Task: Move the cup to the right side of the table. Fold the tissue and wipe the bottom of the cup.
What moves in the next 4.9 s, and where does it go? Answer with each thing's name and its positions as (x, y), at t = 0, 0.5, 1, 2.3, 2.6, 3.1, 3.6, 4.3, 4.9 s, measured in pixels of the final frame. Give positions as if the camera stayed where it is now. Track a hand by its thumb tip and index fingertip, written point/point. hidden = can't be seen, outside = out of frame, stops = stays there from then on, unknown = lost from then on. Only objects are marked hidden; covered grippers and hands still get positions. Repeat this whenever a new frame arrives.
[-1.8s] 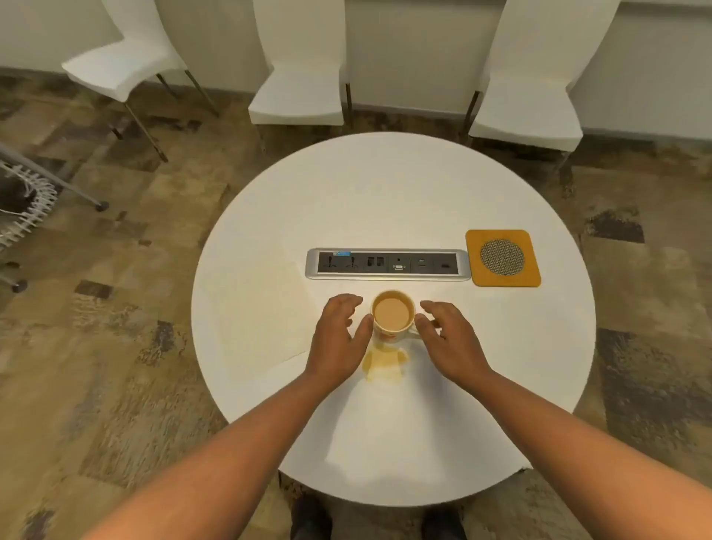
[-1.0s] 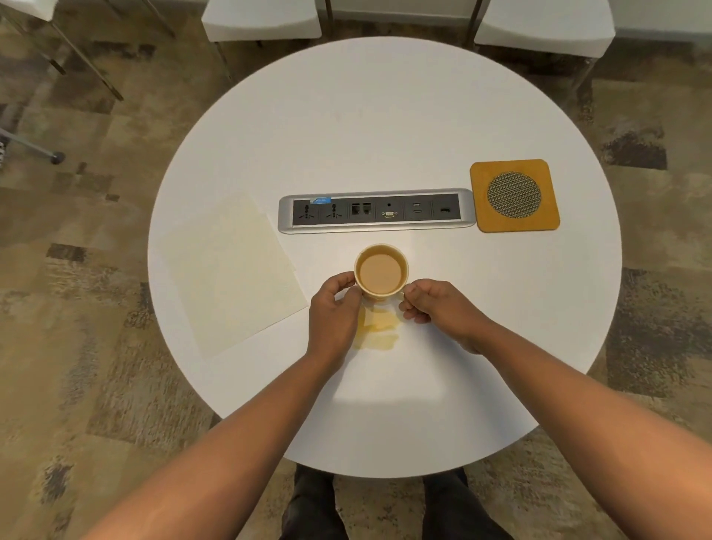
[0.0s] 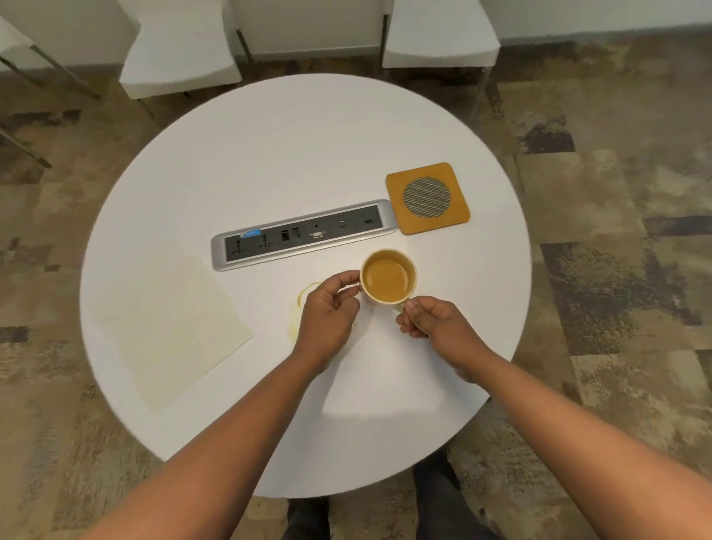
cream mug with red hearts: (387, 278) (473, 278) (476, 282) (492, 282) stops
white paper tissue: (172, 323) (172, 323) (172, 323) (172, 323) (166, 325) (179, 338) (228, 326) (292, 326) (300, 343)
left hand: (350, 300)/(362, 274) (447, 284)/(459, 268) (450, 284)/(463, 270) (177, 366)/(159, 339) (144, 324)/(120, 297) (159, 310)/(145, 290) (202, 352)/(224, 318) (208, 315)/(251, 314) (244, 328)/(251, 320)
right hand: (407, 303)/(399, 320) (493, 304)/(484, 315) (500, 305)/(492, 315) (220, 359)/(211, 342) (224, 352)/(226, 354) (224, 342)/(227, 341) (230, 287)/(229, 265) (322, 311)/(316, 295) (340, 313)/(332, 312)

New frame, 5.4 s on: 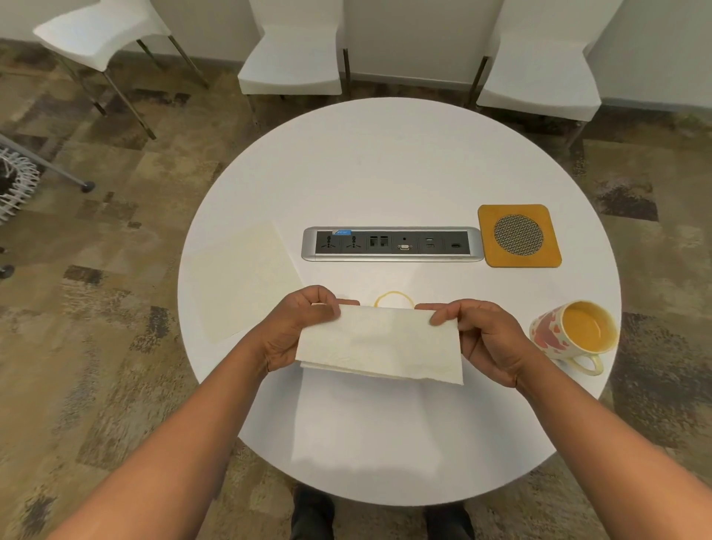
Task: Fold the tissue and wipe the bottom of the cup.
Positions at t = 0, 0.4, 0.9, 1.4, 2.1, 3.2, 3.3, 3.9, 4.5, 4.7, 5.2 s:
white paper tissue: (382, 344) (387, 347) (390, 363) (403, 375) (424, 384) (407, 357) (407, 355) (444, 333) (458, 322) (509, 311) outside
left hand: (345, 315)/(336, 312) (349, 325)/(344, 310) (364, 339)/(365, 321) (369, 341)/(381, 318) (411, 343)/(407, 333) (337, 322)/(357, 323) (346, 323)/(368, 327) (342, 315)/(354, 296) (359, 321)/(364, 301) (426, 319)/(431, 294) (571, 364)/(560, 290)
right hand: (452, 326)/(434, 325) (437, 333)/(434, 310) (422, 350)/(418, 329) (414, 344)/(421, 354) (411, 351)/(413, 360) (446, 355)/(455, 353) (443, 364)/(445, 348) (456, 310)/(430, 306) (478, 303)/(463, 290) (537, 301)/(532, 294) outside

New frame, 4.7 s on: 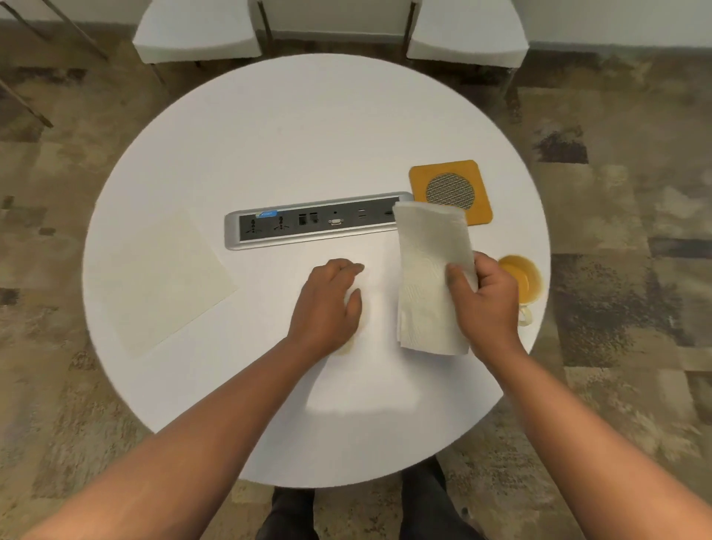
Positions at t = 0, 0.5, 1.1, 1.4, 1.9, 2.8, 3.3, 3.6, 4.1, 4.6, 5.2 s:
cream mug with red hearts: (514, 283) (514, 283) (511, 283) (527, 281) (554, 291) (564, 298) (568, 297) (564, 299) (569, 299) (556, 307) (535, 280)
white paper tissue: (434, 278) (649, 293) (565, 322) (553, 320) (515, 333) (520, 342) (525, 341) (520, 342) (522, 346) (544, 313) (547, 317)
left hand: (359, 296)/(362, 269) (503, 319)/(489, 247) (528, 314)/(523, 258) (549, 314)/(535, 254) (572, 330)/(565, 259) (583, 339)/(579, 266) (593, 338)/(579, 263) (582, 341)/(579, 267) (578, 340)/(588, 267) (568, 348)/(573, 277) (556, 321)/(541, 250)
right hand: (461, 264)/(455, 257) (658, 298)/(665, 281) (580, 316)/(572, 303) (573, 315)/(555, 302) (558, 295)/(514, 288) (563, 295)/(533, 285) (574, 298)/(541, 283) (572, 299)/(526, 284) (574, 296)/(537, 281) (579, 297)/(534, 282) (593, 311)/(550, 291)

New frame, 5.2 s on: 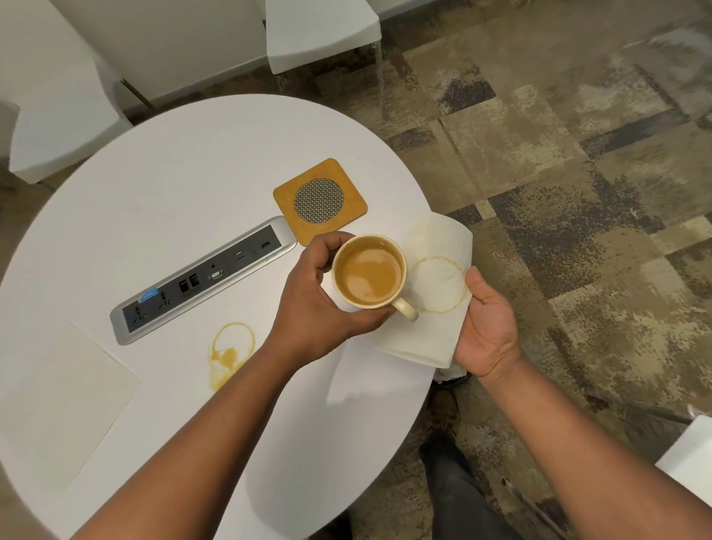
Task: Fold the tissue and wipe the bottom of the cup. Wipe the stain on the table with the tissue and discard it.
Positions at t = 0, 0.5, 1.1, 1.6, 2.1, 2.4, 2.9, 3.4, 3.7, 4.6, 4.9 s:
cream mug with red hearts: (368, 273) (333, 278) (325, 294) (324, 295) (323, 297) (321, 296) (312, 298) stops
white paper tissue: (428, 292) (448, 292) (427, 300) (422, 244) (416, 246) (387, 252) (378, 273) (393, 302) (397, 278) (400, 259) (365, 260)
left hand: (393, 310)/(357, 243) (361, 304)/(320, 253) (353, 319)/(313, 270) (349, 323)/(310, 273) (348, 323)/(311, 274) (344, 321)/(307, 274) (336, 326)/(298, 277) stops
right hand: (465, 269)/(423, 264) (462, 270)/(452, 257) (449, 294)/(431, 270) (441, 242)/(427, 219) (408, 270)/(406, 263) (397, 268)/(381, 237) (386, 298)/(361, 292) (392, 333)/(365, 323) (410, 273)/(396, 252) (419, 267)/(411, 257) (388, 259)/(373, 249)

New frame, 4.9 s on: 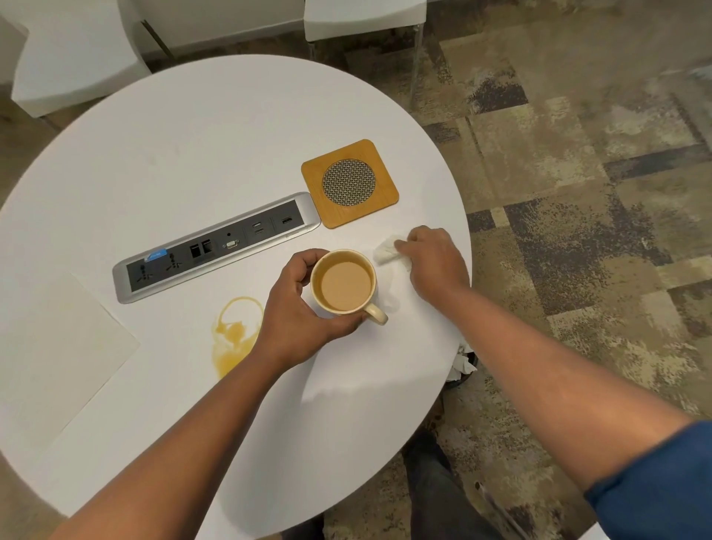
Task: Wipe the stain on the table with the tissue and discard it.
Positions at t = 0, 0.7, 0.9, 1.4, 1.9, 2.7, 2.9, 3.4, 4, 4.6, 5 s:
cream mug with red hearts: (343, 285) (342, 287) (341, 290) (335, 293) (340, 283) (409, 265) stops
white paper tissue: (390, 252) (413, 320) (434, 251) (381, 268) (388, 359) (404, 367) (402, 368) (369, 351) (261, 304) (211, 296) (224, 344)
left hand: (365, 317)/(331, 259) (365, 322)/(331, 261) (362, 325)/(329, 265) (357, 326)/(323, 267) (364, 314)/(329, 256) (437, 293)/(406, 237) (438, 294)/(409, 238) (332, 284)/(322, 248) (152, 385)/(159, 365) (152, 390)/(153, 360) (154, 389)/(154, 362)
right hand: (415, 254)/(399, 242) (434, 296)/(413, 296) (456, 248)/(438, 240) (404, 264)/(383, 261) (404, 343)/(384, 351) (415, 362)/(396, 359) (414, 363)/(395, 360) (381, 351)/(363, 345) (280, 298)/(263, 287) (215, 291)/(231, 297) (242, 337)/(221, 342)

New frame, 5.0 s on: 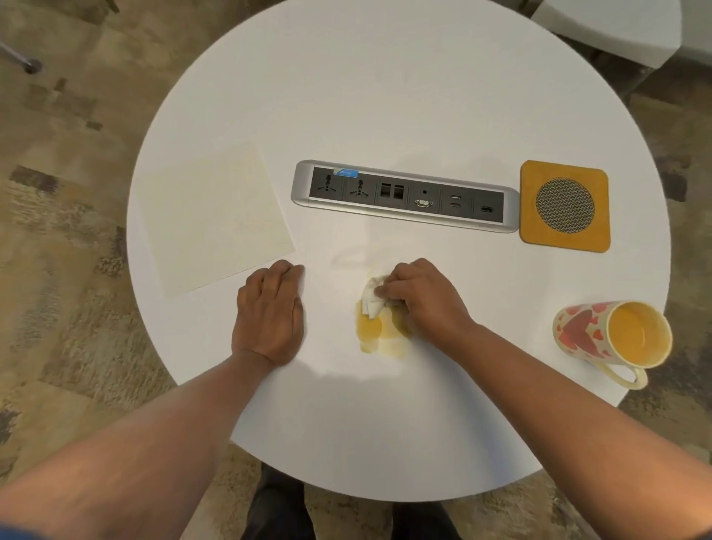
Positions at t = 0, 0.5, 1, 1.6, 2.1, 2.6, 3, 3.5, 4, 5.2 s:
white paper tissue: (376, 296) (418, 295) (441, 281) (413, 301) (394, 343) (400, 332) (377, 326) (378, 259) (380, 255) (369, 321)
right hand: (397, 300)/(375, 293) (430, 294)/(409, 276) (438, 298)/(436, 273) (429, 315)/(410, 316) (405, 348)/(394, 341) (420, 343)/(404, 329) (390, 326)/(375, 311) (390, 255)/(383, 248) (397, 265)/(404, 272) (377, 334)/(374, 331)

